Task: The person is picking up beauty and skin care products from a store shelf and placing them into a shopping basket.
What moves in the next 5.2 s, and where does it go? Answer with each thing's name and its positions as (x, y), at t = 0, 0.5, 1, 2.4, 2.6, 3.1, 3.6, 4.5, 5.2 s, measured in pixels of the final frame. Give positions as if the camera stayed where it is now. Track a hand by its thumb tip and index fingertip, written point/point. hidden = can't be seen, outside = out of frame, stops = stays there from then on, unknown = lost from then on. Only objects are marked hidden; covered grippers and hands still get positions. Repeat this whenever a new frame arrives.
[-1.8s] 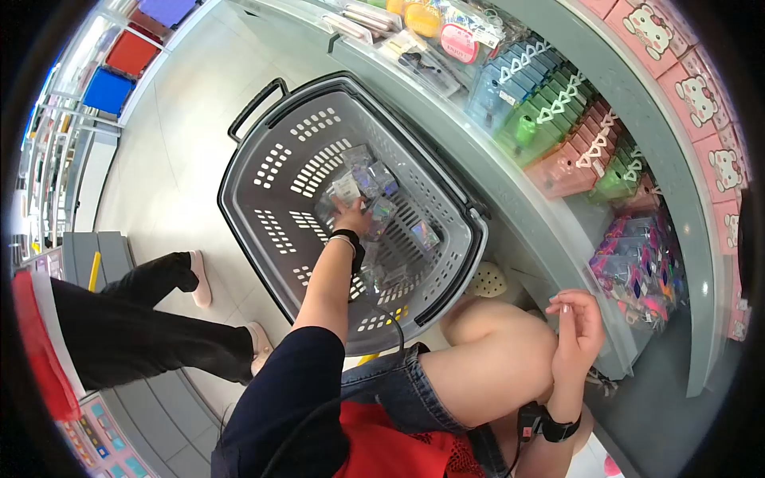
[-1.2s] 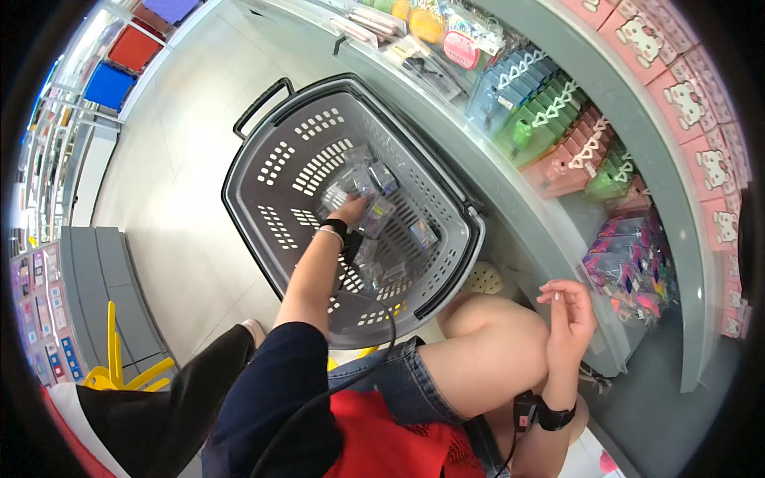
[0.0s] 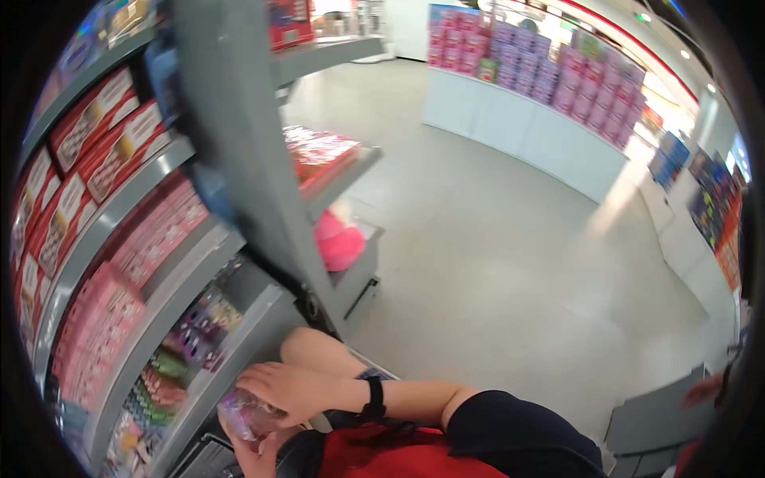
clear plastic box of small accessories: (250, 413) (247, 439) (258, 446) (259, 439) (261, 435) (270, 454) (270, 450) (252, 408) (226, 323)
left hand: (267, 434)/(234, 411) (257, 457)/(238, 441) (268, 462)/(253, 445) (276, 456)/(255, 440) (275, 453)/(257, 437) (276, 469)/(267, 448) (283, 469)/(270, 449) (256, 424)/(242, 405) (194, 361)/(193, 354)
right hand: (269, 414)/(235, 381) (284, 447)/(253, 418) (289, 453)/(257, 429) (284, 438)/(262, 417) (285, 435)/(267, 416) (294, 450)/(270, 429) (296, 449)/(269, 427) (275, 408)/(265, 384) (226, 319)/(218, 304)

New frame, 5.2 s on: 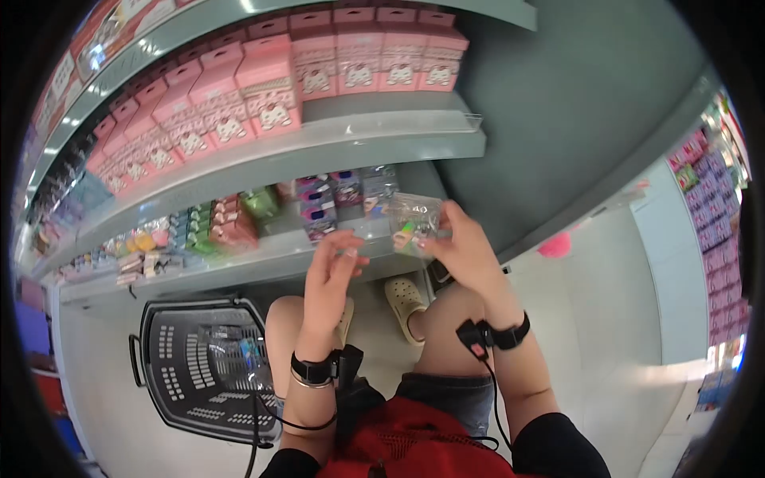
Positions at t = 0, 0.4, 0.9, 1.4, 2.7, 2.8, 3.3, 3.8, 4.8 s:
clear plastic box of small accessories: (415, 223) (396, 203) (391, 206) (390, 203) (386, 196) (386, 196) (385, 194) (386, 193) (385, 185)
left hand: (351, 242)/(353, 229) (311, 240)/(321, 232) (324, 246)/(335, 240) (324, 247)/(332, 239) (327, 250)/(338, 243) stops
right hand: (428, 224)/(433, 201) (403, 211)/(409, 184) (403, 212)/(406, 185) (395, 211)/(415, 176) (373, 201)/(407, 179) (370, 203)/(408, 177) (370, 203)/(405, 181) (372, 199)/(410, 178) (372, 196)/(405, 183)

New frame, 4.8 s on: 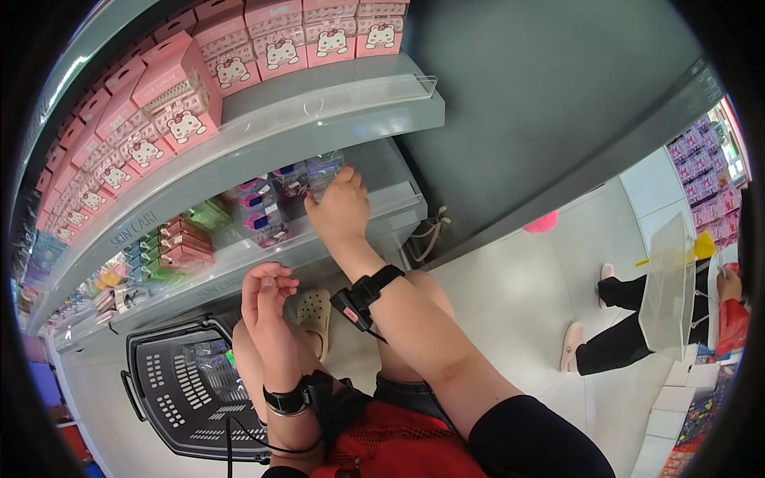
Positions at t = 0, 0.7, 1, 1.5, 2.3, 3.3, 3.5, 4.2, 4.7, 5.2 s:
right hand: (313, 193)/(348, 171) (311, 188)/(347, 169) (311, 187)/(346, 169) (312, 185)/(346, 169) (313, 185)/(353, 160) (312, 188)/(348, 163) (314, 187)/(348, 167) (314, 187)/(347, 165) (314, 185)/(353, 157) (317, 177)/(351, 146)

